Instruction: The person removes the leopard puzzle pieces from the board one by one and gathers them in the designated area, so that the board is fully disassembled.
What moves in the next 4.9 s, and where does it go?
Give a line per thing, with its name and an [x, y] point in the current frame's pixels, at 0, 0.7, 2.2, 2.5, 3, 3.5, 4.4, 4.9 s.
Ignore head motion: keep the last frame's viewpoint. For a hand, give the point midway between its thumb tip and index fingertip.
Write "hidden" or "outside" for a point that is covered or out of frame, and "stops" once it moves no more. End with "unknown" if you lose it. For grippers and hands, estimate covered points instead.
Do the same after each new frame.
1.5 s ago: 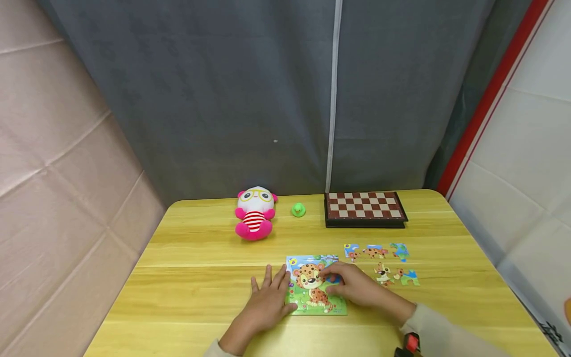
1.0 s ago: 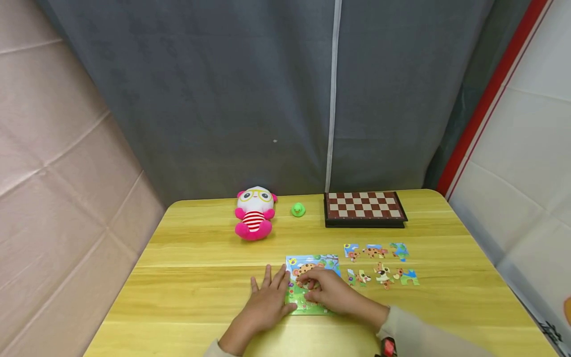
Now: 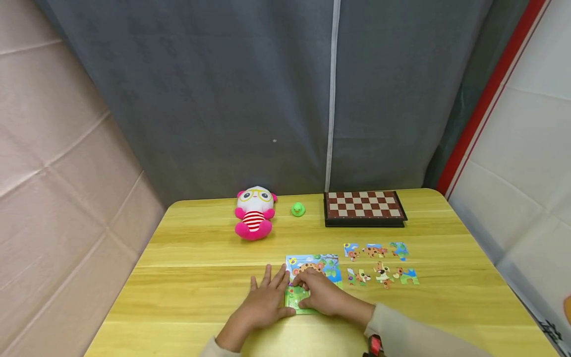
green grass corner puzzle piece: [295, 299] [299, 294] [303, 292] [310, 293] [331, 294] [352, 297] [361, 307] [361, 308]
right hand: [294, 301] [295, 300] [298, 285] [308, 285] [327, 286] [348, 289] [356, 300] [356, 302]

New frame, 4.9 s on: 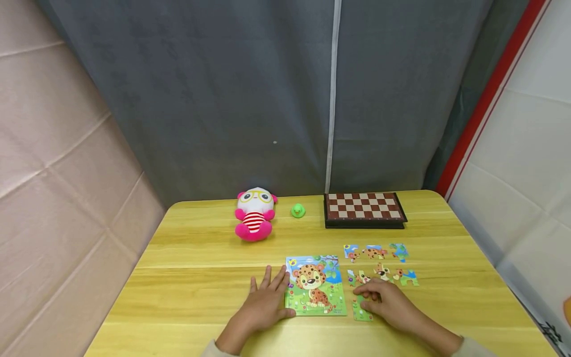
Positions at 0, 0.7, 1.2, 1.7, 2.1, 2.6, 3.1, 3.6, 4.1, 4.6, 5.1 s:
right hand: [356, 303] [355, 302] [346, 297] [331, 294] [319, 294] [312, 298] [313, 303] [312, 302] [312, 302] [311, 296] [314, 293]

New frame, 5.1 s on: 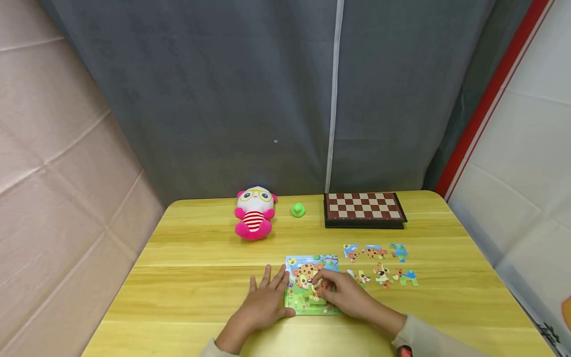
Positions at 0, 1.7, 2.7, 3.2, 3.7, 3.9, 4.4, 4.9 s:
leopard body puzzle piece: [319, 296] [382, 302] [386, 306] [386, 306] [386, 306] [386, 306] [392, 304] [392, 304]
right hand: [314, 293] [379, 297] [386, 303] [385, 303] [384, 303] [384, 302] [382, 300] [368, 293]

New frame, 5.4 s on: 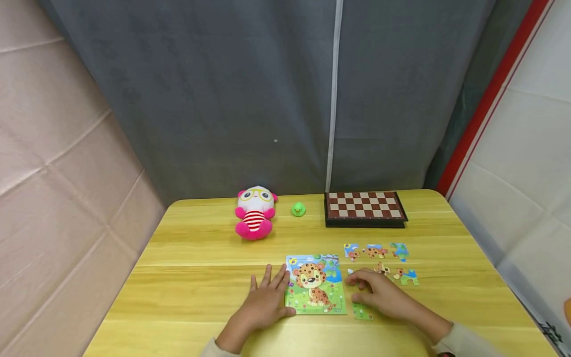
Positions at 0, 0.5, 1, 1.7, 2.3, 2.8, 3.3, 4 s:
green leopard tail puzzle piece: [336, 302] [336, 302] [336, 302] [335, 298] [333, 299] [334, 298] [342, 298] [376, 298]
right hand: [347, 291] [330, 295] [326, 300] [326, 303] [326, 296] [328, 293] [339, 291] [371, 289]

